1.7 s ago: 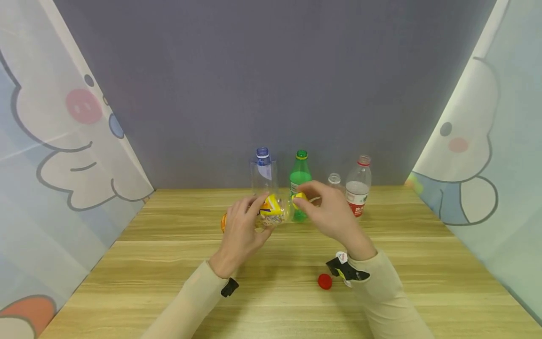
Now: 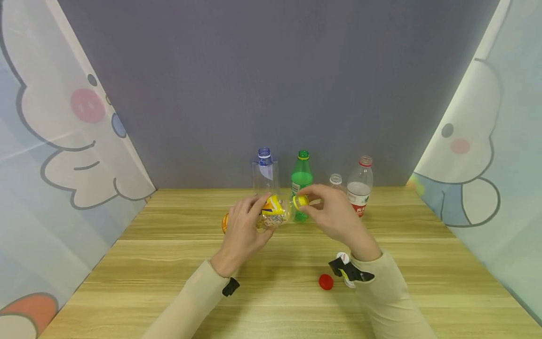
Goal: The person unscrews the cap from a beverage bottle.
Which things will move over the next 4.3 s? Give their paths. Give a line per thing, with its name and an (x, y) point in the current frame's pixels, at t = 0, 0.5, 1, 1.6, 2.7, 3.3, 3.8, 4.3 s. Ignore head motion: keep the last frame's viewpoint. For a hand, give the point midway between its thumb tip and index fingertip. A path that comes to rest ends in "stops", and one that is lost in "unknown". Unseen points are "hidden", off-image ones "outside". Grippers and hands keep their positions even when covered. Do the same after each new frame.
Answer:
clear bottle with yellow-orange label: (259, 214) (259, 214) (260, 213) (259, 209) (239, 198) (230, 195) (229, 193) (227, 189)
yellow bottle cap: (302, 201) (302, 199) (303, 197) (305, 195) (303, 224) (307, 241) (309, 253) (309, 256)
left hand: (271, 215) (271, 216) (270, 215) (263, 209) (238, 195) (230, 190) (228, 188) (226, 184)
right hand: (298, 205) (299, 201) (299, 201) (303, 198) (302, 229) (307, 248) (312, 262) (311, 266)

